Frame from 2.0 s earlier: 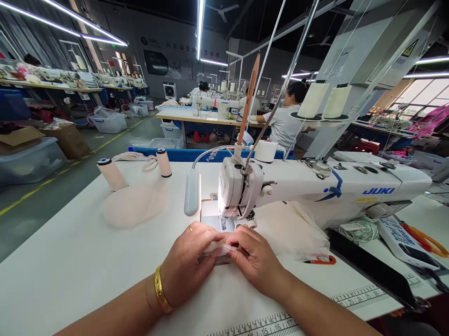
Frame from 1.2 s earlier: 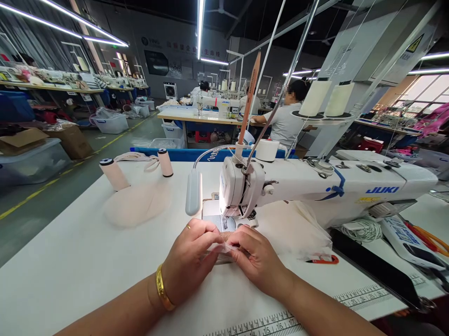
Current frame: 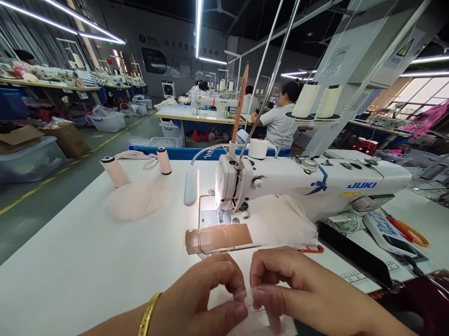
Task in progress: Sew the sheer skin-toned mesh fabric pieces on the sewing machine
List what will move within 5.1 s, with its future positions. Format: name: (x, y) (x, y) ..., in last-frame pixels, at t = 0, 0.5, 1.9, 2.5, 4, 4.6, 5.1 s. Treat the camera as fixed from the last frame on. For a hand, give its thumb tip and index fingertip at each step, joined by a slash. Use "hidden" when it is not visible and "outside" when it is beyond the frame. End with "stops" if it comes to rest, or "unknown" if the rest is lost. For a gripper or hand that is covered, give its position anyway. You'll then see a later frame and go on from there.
sheer skin-toned mesh piece: (253, 313) (229, 256) (227, 241) (227, 228) (223, 235) (223, 230) (222, 226)
left hand: (241, 292)/(237, 298) (221, 239)/(221, 248) (218, 237)/(225, 231) (213, 234)/(221, 232) (215, 229)/(222, 235) (214, 224)/(220, 231) (214, 222)/(218, 223)
right hand: (246, 288)/(252, 295) (226, 232)/(231, 233) (233, 226)/(224, 226) (232, 224)/(230, 234) (229, 240)/(223, 240) (231, 235)/(225, 235) (230, 232)/(222, 227)

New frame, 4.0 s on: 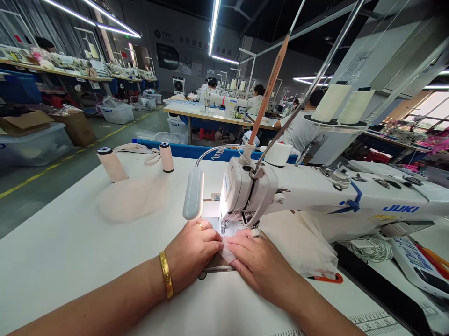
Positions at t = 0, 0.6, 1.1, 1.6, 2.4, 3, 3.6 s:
sheer skin-toned mesh piece: (227, 250) (226, 244) (223, 240) (220, 238) (225, 241) (218, 229) (211, 235)
left hand: (217, 242)/(225, 250) (217, 236)/(223, 243) (217, 233)/(221, 234) (216, 252)/(209, 257) (219, 253)/(226, 262) (216, 243)/(225, 248) (207, 233)/(209, 243)
right hand: (232, 257)/(226, 256) (235, 250)/(228, 249) (234, 246)/(225, 239) (236, 252)/(221, 247) (241, 252)/(227, 253) (240, 242)/(226, 237) (238, 242)/(223, 236)

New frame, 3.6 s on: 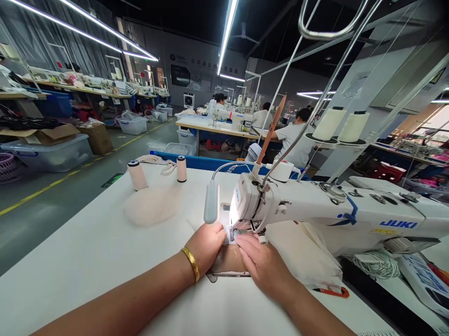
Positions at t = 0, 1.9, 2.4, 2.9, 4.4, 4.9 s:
sheer skin-toned mesh piece: (229, 235) (156, 208) (158, 204) stops
sheer skin-toned mesh piece: hidden hidden (283, 245) (274, 285) (241, 295) (238, 283)
left hand: (218, 239)/(220, 248) (136, 202)/(145, 196) unknown
right hand: (247, 248)/(233, 242) (182, 208)/(183, 199) (275, 259)/(271, 249) (302, 260)/(300, 271) (248, 278)/(254, 282) (236, 255)/(236, 257)

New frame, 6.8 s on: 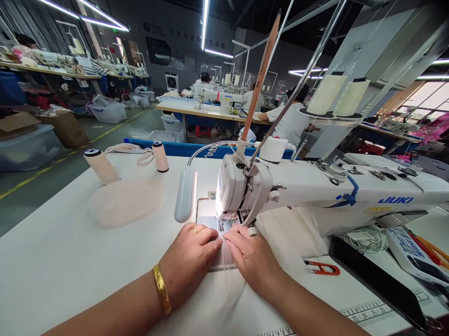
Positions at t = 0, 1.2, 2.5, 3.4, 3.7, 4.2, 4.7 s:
sheer skin-toned mesh piece: (221, 278) (222, 245) (222, 254) (223, 255) (223, 251) (222, 242) (221, 237)
left hand: (216, 243)/(225, 246) (208, 245)/(219, 244) (210, 246)/(218, 249) (212, 255)/(219, 269) (212, 258)/(223, 269) (211, 248)/(222, 254) (211, 243)/(221, 250)
right hand: (235, 238)/(223, 243) (232, 242)/(230, 253) (223, 274)/(230, 265) (238, 260)/(233, 270) (236, 260)/(226, 266) (232, 251)/(226, 257) (234, 245)/(224, 245)

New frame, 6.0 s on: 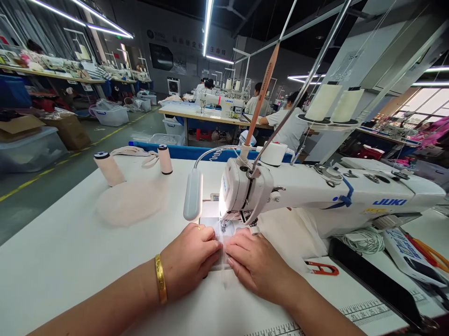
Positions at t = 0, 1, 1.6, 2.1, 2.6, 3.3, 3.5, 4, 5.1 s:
sheer skin-toned mesh piece: (223, 254) (225, 246) (223, 236) (219, 225) (214, 234) (202, 277) (210, 268) (211, 264) (217, 271)
left hand: (216, 249)/(216, 259) (216, 243)/(224, 250) (210, 246)/(223, 256) (214, 233)/(219, 241) (207, 230)/(203, 238) (197, 253)/(191, 251) (200, 248)/(197, 243) (221, 249)/(209, 256) (225, 246)/(224, 257)
right hand: (232, 258)/(230, 264) (240, 245)/(229, 245) (240, 251)/(224, 249) (236, 241)/(224, 229) (234, 247)/(219, 243) (231, 267)/(216, 276) (233, 266)/(225, 272) (227, 256)/(231, 260) (227, 247)/(227, 251)

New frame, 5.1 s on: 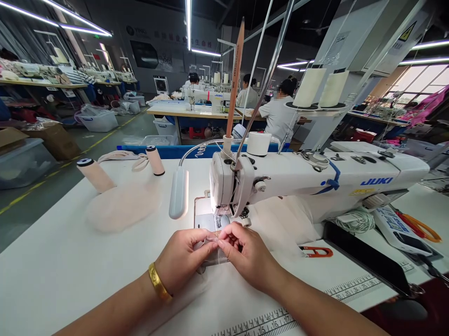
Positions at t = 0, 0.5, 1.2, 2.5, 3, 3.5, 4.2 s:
sheer skin-toned mesh piece: (212, 266) (212, 271) (216, 266) (218, 253) (220, 247) (216, 230) (222, 244)
left hand: (219, 241)/(219, 252) (218, 245)/(209, 251) (213, 241)/(212, 241) (216, 236)/(221, 239) (218, 263)/(214, 262) (208, 235)/(215, 239) (209, 250)/(220, 262)
right hand: (221, 242)/(222, 246) (224, 243)/(226, 252) (226, 236)/(229, 245) (231, 231)/(225, 238) (233, 239)/(223, 244) (226, 225)/(216, 230) (239, 247)/(229, 252)

